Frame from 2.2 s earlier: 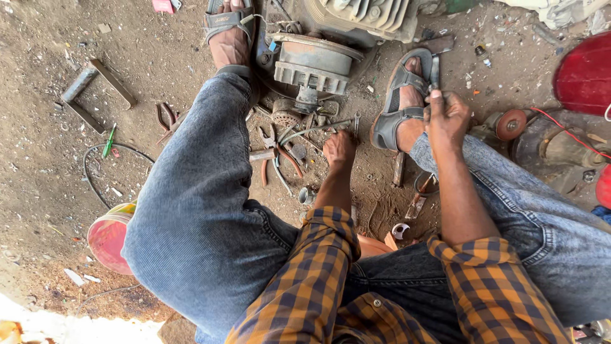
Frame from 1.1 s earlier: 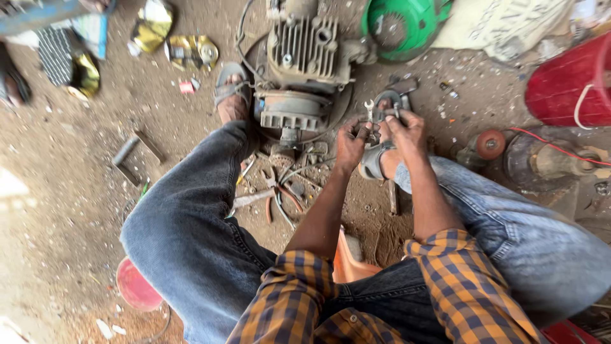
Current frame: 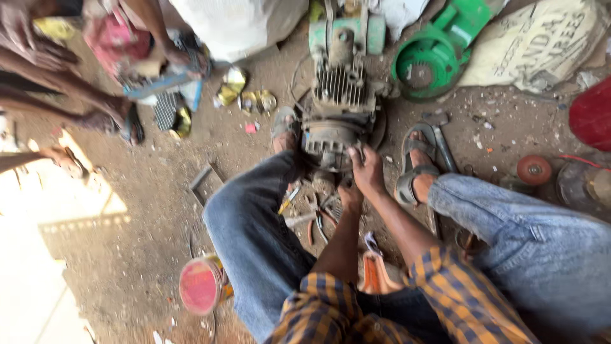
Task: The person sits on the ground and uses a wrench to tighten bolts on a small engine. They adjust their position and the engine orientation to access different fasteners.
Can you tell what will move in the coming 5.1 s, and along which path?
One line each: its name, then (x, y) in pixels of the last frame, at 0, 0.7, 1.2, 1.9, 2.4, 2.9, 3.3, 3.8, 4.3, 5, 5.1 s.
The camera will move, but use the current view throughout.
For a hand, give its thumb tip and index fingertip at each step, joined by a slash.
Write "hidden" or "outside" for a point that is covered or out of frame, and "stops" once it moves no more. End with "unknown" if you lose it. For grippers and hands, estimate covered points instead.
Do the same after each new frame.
steel combination wrench: (360, 151) (379, 128) (376, 126) (374, 124) (379, 130) (376, 134) (368, 138) (378, 124) (382, 111) (376, 108) (374, 108)
thin metal pin tool: hidden (390, 137) (407, 139) (405, 137) (387, 136) (385, 132) (375, 128) (375, 123) (376, 119) (372, 118) (370, 119)
left hand: (354, 173)/(353, 178) (377, 120)/(375, 113) (375, 113)/(376, 111) (373, 119)/(372, 115) (373, 117)/(376, 112) (370, 118)/(376, 112) (362, 119)/(372, 113) (371, 119)/(378, 115) (373, 118)/(377, 113) (375, 123)/(373, 122) (374, 123)/(373, 119)
right hand: (350, 153)/(349, 157) (381, 139)/(380, 143) (396, 142)/(393, 144) (397, 144)/(392, 143) (373, 140)/(374, 138) (372, 139)/(373, 137) (363, 135)/(365, 137) (377, 132)/(376, 134) (383, 114)/(380, 106) (373, 111)/(376, 107) (372, 108)/(376, 103)

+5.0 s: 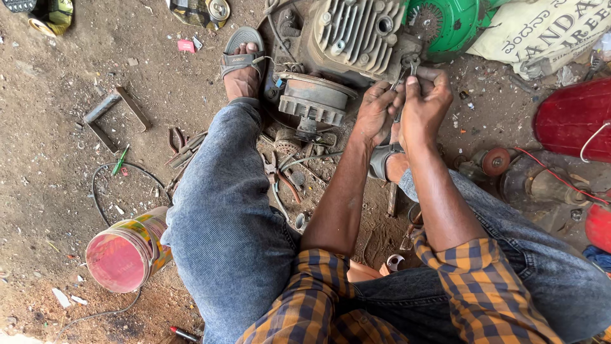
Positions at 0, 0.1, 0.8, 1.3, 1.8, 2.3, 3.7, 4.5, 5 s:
steel combination wrench: (412, 76) (409, 75) (433, 64) (419, 77) (416, 72) (449, 71) (412, 76) (446, 85) (423, 79)
right hand: (408, 81)/(414, 75) (407, 74)/(415, 69) (439, 67)/(439, 63) (418, 86)/(421, 66) (416, 81)/(417, 64) (441, 77)/(442, 70) (407, 89)/(414, 58) (445, 97)/(448, 88) (426, 100)/(431, 75)

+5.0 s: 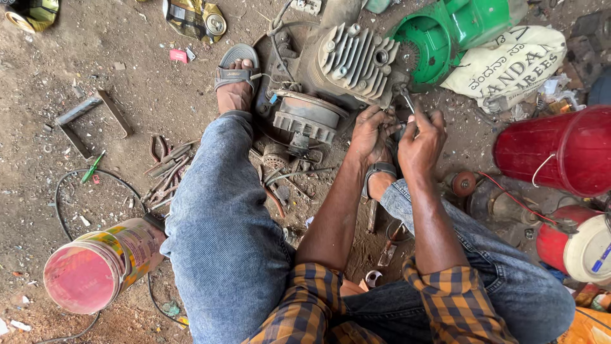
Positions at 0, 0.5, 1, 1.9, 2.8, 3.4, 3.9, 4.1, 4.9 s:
steel combination wrench: (410, 103) (407, 104) (409, 104) (418, 97) (416, 105) (396, 106) (418, 99) (424, 95) (399, 117)
right hand: (412, 122)/(417, 100) (404, 134)/(420, 100) (405, 136)/(421, 102) (427, 113)/(424, 95) (422, 121)/(421, 113) (392, 109)/(387, 106) (423, 103)/(421, 100) (437, 99)/(437, 103) (401, 113)/(399, 115)

